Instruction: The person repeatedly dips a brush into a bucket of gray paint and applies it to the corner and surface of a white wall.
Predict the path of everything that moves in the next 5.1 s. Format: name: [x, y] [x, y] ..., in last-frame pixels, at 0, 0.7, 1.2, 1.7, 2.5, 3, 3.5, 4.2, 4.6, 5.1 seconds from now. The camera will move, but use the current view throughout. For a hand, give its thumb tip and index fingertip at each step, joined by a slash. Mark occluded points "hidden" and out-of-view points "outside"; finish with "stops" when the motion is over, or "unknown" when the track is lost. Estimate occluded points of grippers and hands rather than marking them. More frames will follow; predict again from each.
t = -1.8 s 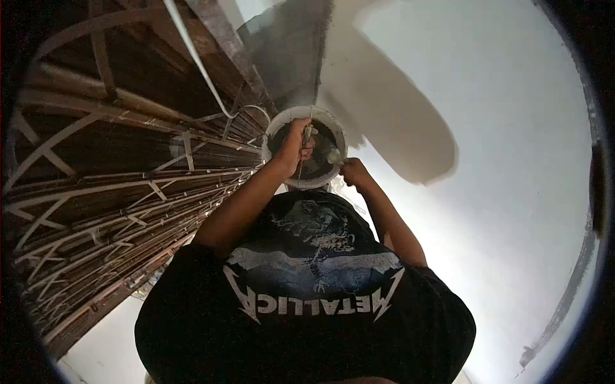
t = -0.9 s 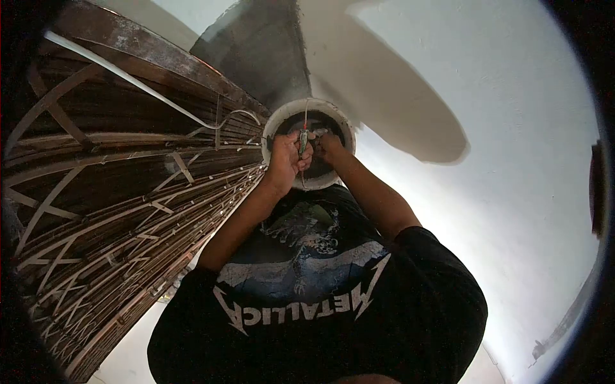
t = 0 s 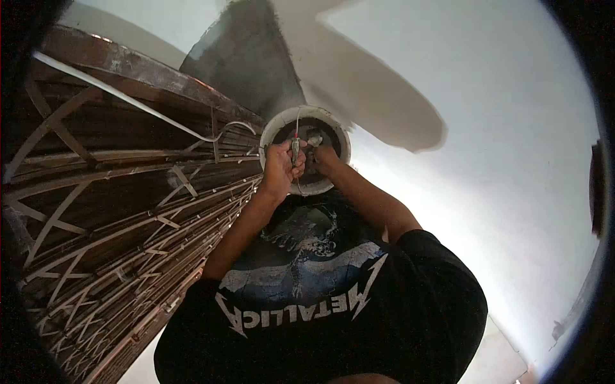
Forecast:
white paint bucket: [305, 151] [306, 150] [290, 156] [275, 169] [256, 190] [252, 188] [256, 192] [259, 192] [258, 193] [254, 194]
paintbrush: [314, 141] [317, 144] [329, 142] [284, 113] [211, 24] [116, 25] [77, 32] [69, 30] [79, 21] [73, 30]
left hand: [284, 142]/[305, 146] [283, 137]/[298, 142] [285, 150]/[285, 155] [265, 165]/[264, 173] [225, 183]/[239, 186] [221, 195]/[234, 186] [223, 202]/[233, 193] [220, 207]/[236, 197] [219, 207]/[234, 197] [218, 204]/[231, 191]
right hand: [308, 154]/[309, 156] [320, 157]/[318, 156] [344, 153]/[341, 158] [303, 118]/[303, 122] [236, 53]/[233, 30] [144, 48]/[131, 14] [111, 45]/[83, 20] [103, 53]/[80, 24] [119, 30]/[108, 16] [110, 32]/[100, 21]

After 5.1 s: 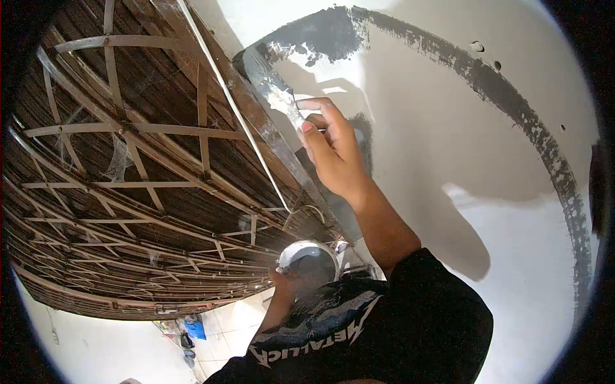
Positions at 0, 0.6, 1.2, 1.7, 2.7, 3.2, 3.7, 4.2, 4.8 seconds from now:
paintbrush: [279, 97] [279, 91] [290, 97] [311, 104] [305, 92] [309, 100] [324, 80] [335, 106] [329, 103]
right hand: [306, 127]/[301, 111] [310, 120]/[306, 99] [313, 133]/[306, 110] [330, 134]/[326, 114] [323, 115]/[330, 110] [331, 131]/[333, 112] [344, 110]/[346, 99] [359, 131]/[360, 118] [351, 123]/[352, 112]

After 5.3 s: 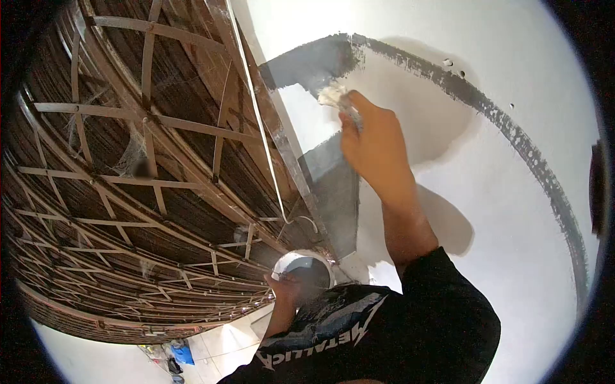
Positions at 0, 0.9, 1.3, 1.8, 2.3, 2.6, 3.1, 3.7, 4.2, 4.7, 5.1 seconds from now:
paintbrush: [331, 93] [354, 125] [341, 129] [322, 111] [347, 136] [332, 123] [356, 136] [343, 153] [348, 118] [337, 133] [358, 147]
left hand: [264, 275]/[284, 270] [264, 279]/[283, 277] [268, 276]/[283, 273] [267, 281]/[284, 276] [261, 284]/[281, 285] [259, 286]/[278, 280] [257, 286]/[277, 281] [265, 282]/[280, 279] [265, 281]/[280, 273] [264, 275]/[282, 270] [263, 271]/[279, 266]
right hand: [350, 118]/[350, 108] [370, 140]/[370, 130] [357, 149]/[356, 139] [336, 136]/[336, 124] [364, 147]/[364, 137] [347, 141]/[347, 127] [363, 156]/[367, 157] [347, 164]/[345, 172] [335, 146]/[348, 126] [343, 163]/[353, 151] [366, 163]/[372, 163]

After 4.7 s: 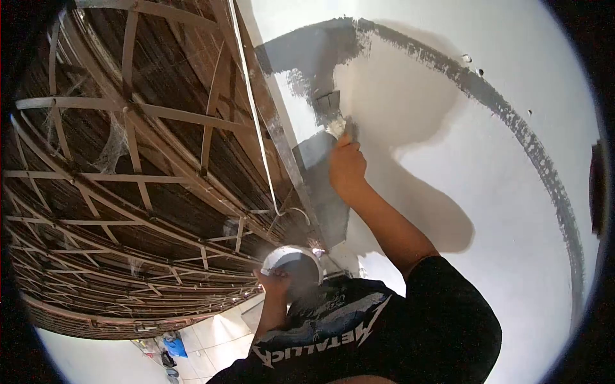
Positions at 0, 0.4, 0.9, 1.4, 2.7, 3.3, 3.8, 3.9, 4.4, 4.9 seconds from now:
paintbrush: [334, 123] [357, 138] [330, 100] [340, 132] [357, 111] [344, 111] [365, 129] [340, 128] [348, 129] [349, 133]
right hand: [340, 155]/[351, 142] [366, 156]/[372, 156] [336, 114]/[337, 119] [346, 150]/[352, 154] [371, 132]/[371, 127] [360, 124]/[362, 121] [371, 146]/[376, 139] [347, 144]/[351, 139] [355, 147]/[359, 144] [357, 145]/[362, 144]

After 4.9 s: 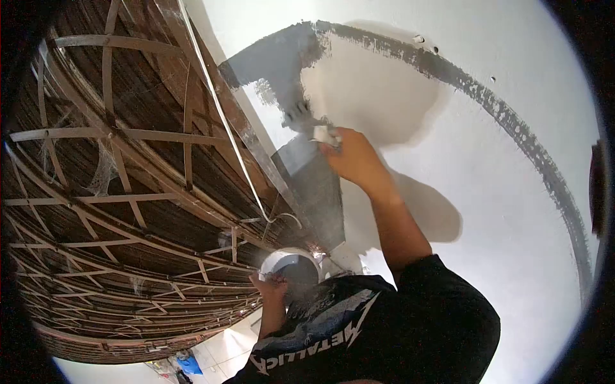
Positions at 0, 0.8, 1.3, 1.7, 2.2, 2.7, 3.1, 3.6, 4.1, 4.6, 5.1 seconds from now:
white paint bucket: [290, 275] [287, 276] [292, 275] [289, 274] [290, 275] [288, 274] [284, 279] [286, 279] [287, 270] [289, 273] [278, 269]
paintbrush: [320, 132] [323, 98] [315, 106] [309, 112] [302, 106] [343, 97] [316, 69] [335, 129] [309, 124] [330, 105] [334, 209]
right hand: [329, 143]/[334, 142] [342, 113]/[344, 118] [332, 121]/[337, 118] [336, 132]/[341, 131] [321, 133]/[326, 131] [361, 127]/[358, 112] [332, 100]/[323, 74] [348, 143]/[339, 126] [323, 144]/[311, 131] [340, 127]/[337, 121] [351, 214]/[354, 211]

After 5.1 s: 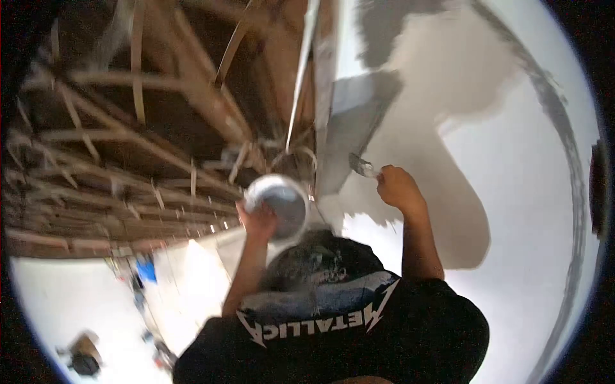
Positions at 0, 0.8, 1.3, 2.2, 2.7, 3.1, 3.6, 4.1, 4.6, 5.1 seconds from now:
white paint bucket: [277, 206] [246, 212] [234, 210] [254, 206] [276, 207] [281, 209] [285, 208] [291, 212] [288, 217] [286, 220]
paintbrush: [366, 168] [280, 194] [273, 197] [340, 186] [393, 121] [407, 69] [412, 77] [424, 51] [425, 60] [390, 121]
left hand: [241, 199]/[264, 196] [229, 215]/[249, 207] [228, 220]/[245, 206] [233, 202]/[247, 194] [239, 200]/[257, 196] [242, 200]/[260, 197] [244, 200]/[262, 199] [250, 201]/[268, 198] [246, 206]/[265, 204] [252, 207]/[264, 208]
right hand: [383, 182]/[386, 179] [286, 198]/[287, 197] [275, 211]/[277, 210] [358, 195]/[349, 194] [402, 159]/[399, 137] [410, 108]/[414, 75] [420, 110]/[419, 83] [423, 96]/[426, 68] [421, 101]/[428, 74] [388, 143]/[395, 125]

